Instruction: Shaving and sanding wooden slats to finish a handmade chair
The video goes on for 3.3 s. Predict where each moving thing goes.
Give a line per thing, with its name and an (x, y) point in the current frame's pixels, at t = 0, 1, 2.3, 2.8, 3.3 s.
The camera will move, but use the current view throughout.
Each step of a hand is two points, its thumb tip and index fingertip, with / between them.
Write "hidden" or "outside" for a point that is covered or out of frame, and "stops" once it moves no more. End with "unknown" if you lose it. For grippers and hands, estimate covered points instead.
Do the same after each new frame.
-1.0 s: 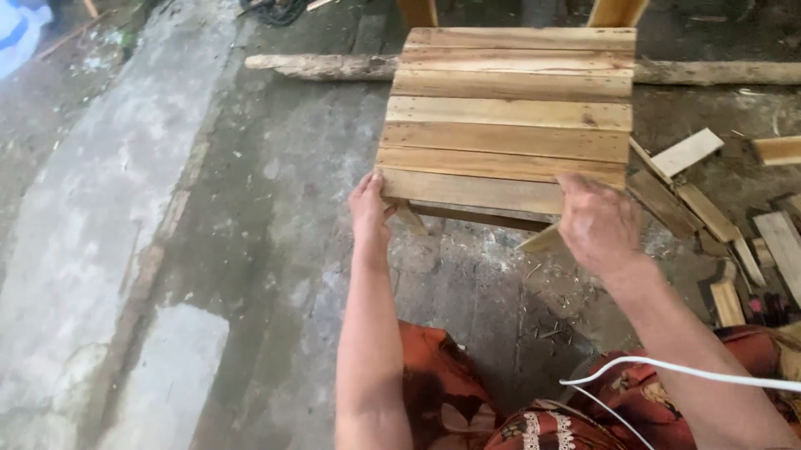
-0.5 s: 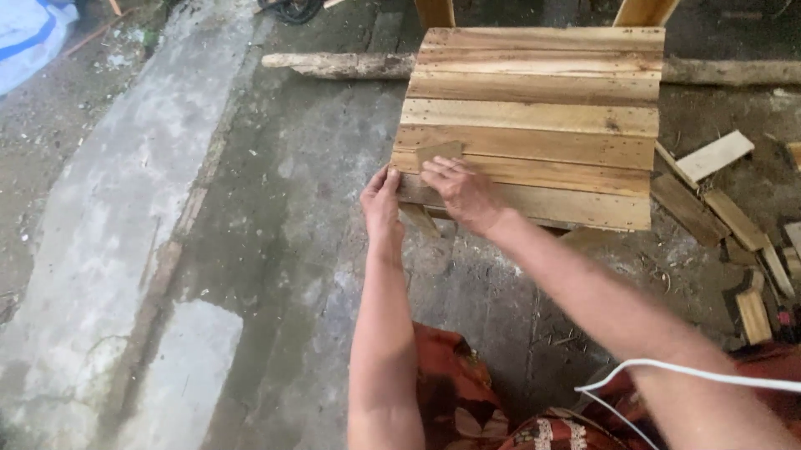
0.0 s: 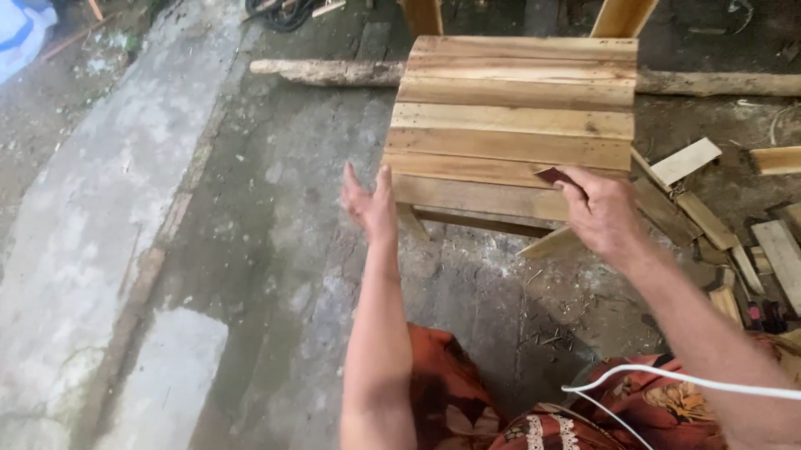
small brown piece of sandpaper: (554, 177) (491, 200) (541, 150) (499, 120) hidden
left hand: (392, 165)/(357, 159) (476, 181)/(481, 173) (414, 180)/(405, 149) (422, 180)/(410, 148) (417, 152)/(409, 122)
right hand: (565, 185)/(546, 175) (522, 206)/(491, 196) (544, 186)/(519, 157) (505, 137)/(488, 120) (495, 146)/(473, 133)

